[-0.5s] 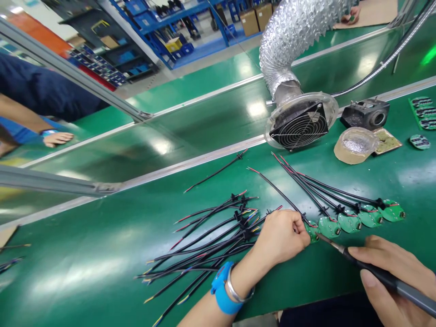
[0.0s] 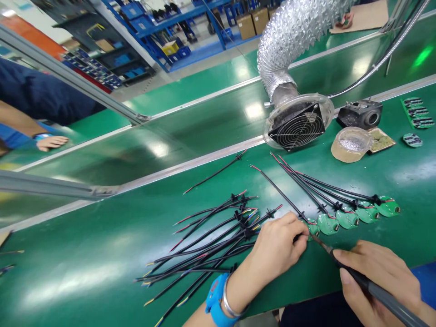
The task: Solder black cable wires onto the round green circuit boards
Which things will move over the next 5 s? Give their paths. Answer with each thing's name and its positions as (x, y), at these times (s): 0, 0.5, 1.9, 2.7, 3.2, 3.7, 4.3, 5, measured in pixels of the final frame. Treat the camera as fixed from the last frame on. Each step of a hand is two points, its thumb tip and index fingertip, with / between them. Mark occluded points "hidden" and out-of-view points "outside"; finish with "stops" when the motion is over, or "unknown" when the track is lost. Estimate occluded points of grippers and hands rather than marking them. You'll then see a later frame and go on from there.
soldering iron with grey-black handle: (369, 285) (368, 287) (386, 278) (371, 300) (370, 268) (369, 244) (368, 246) (384, 256)
black cable with yellow and blue leads: (245, 246) (249, 246) (244, 243) (247, 245) (251, 246) (257, 246) (257, 246) hidden
left hand: (302, 236)/(308, 239) (303, 234)/(305, 238) (302, 239)/(302, 243) (302, 237)/(306, 242) (309, 243)/(308, 243) (238, 194)/(239, 197) (253, 223)/(254, 217) (342, 244)/(334, 245)
right hand: (349, 267)/(336, 261) (346, 267)/(335, 260) (366, 265)/(353, 260) (357, 282)/(343, 276) unknown

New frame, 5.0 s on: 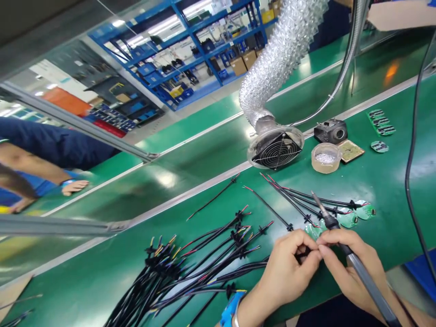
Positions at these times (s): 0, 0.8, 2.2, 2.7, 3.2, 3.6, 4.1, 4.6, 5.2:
soldering iron with grey-black handle: (351, 256) (342, 272) (364, 254) (358, 251) (360, 252) (364, 254) (358, 261) (355, 263) (353, 279)
left hand: (321, 250)/(316, 252) (312, 239)/(304, 244) (303, 236)/(308, 240) (303, 232)/(307, 239) (302, 232)/(307, 240) (307, 234)/(307, 238) stops
right hand: (325, 246)/(323, 243) (321, 264)/(322, 275) (348, 249)/(336, 240) (343, 243)/(333, 236) (348, 242)/(337, 239) (352, 244)/(338, 239) (341, 249)/(331, 244) (339, 251)/(328, 245) (341, 264)/(331, 260)

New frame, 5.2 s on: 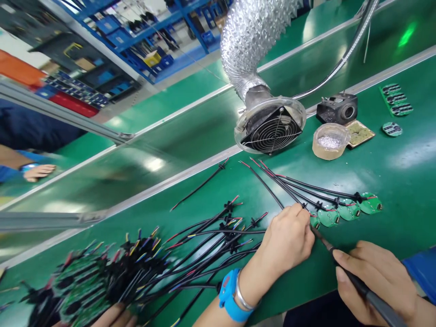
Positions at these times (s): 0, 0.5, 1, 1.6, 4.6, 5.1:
soldering iron with grey-black handle: (361, 286) (372, 281) (357, 298) (380, 291) (375, 246) (388, 241)
black cable with yellow and blue leads: hidden hidden hidden hidden (135, 239) (269, 240)
left hand: (304, 227)/(307, 233) (303, 227)/(307, 234) (304, 226)/(308, 231) (304, 227)/(306, 232) (1, 234)/(2, 222) (339, 232)/(335, 233)
right hand: (346, 266)/(335, 263) (351, 265)/(341, 257) (336, 268)/(328, 264) (358, 272)/(349, 267) (354, 246)/(348, 237) (353, 227)/(355, 221)

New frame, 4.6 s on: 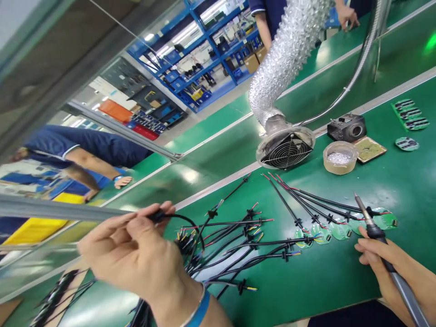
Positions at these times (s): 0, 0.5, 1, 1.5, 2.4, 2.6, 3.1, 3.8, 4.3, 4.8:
soldering iron with grey-black handle: (387, 261) (395, 253) (396, 253) (413, 256) (408, 262) (408, 262) (407, 273) (404, 273) (408, 284) (421, 282)
black cable with yellow and blue leads: (194, 227) (288, 241) (288, 244) (283, 240) (286, 238) (286, 237) (284, 239) stops
left hand: (144, 214)/(145, 208) (348, 242)/(345, 244) (358, 234)/(341, 238) (331, 236)/(335, 244) (329, 231)/(334, 238) (329, 231)/(334, 237) (331, 232)/(336, 235) (335, 232)/(334, 235) stops
right hand: (365, 259)/(358, 249) (360, 238)/(361, 232) (362, 242)/(369, 238) (381, 245)/(382, 228) (385, 253)/(372, 241) (387, 250)/(373, 241) (381, 258)/(370, 250) (380, 259)/(369, 250) (385, 266)/(373, 257) (401, 269)/(387, 260)

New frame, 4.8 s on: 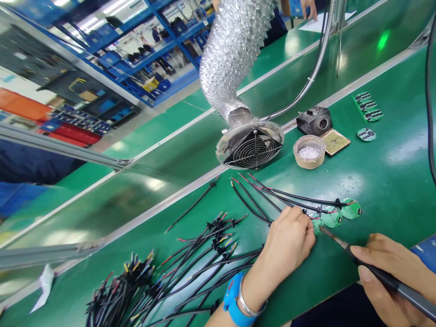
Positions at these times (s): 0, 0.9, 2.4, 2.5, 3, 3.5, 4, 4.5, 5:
soldering iron with grey-black handle: (383, 275) (385, 270) hidden (378, 242) (391, 232) (389, 247) (407, 237) (400, 236) (411, 248)
black cable with yellow and blue leads: hidden hidden (183, 271) (245, 250) (277, 248) (268, 247) (270, 237) (271, 235) (273, 234)
left hand: (307, 228)/(309, 234) (308, 233)/(310, 238) (196, 239)/(198, 242) (261, 235)/(260, 238) (348, 224)/(344, 231) (332, 221)/(332, 228) (319, 220)/(326, 226) stops

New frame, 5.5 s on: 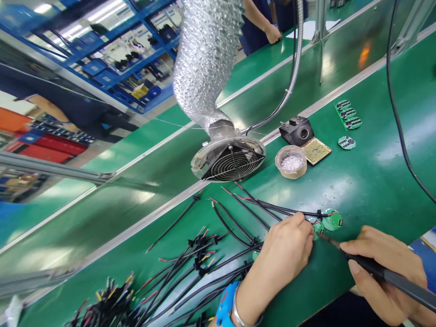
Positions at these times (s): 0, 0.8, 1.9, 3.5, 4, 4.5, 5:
soldering iron with grey-black handle: (378, 270) (384, 297) (389, 272) hidden hidden (372, 244) (386, 241)
black cable with yellow and blue leads: (253, 250) hidden (254, 250) (274, 247) (274, 247) (274, 247) hidden
black cable with yellow and blue leads: (191, 320) (191, 320) (191, 320) (191, 320) outside outside (257, 273)
left hand: (307, 235)/(311, 242) (305, 227)/(306, 235) (308, 238)/(310, 242) (194, 235)/(200, 235) (249, 290)/(252, 283) (262, 282)/(271, 286) (348, 240)/(334, 233)
right hand: (355, 259)/(343, 252) (355, 265)/(344, 263) (363, 260)/(351, 254) unknown

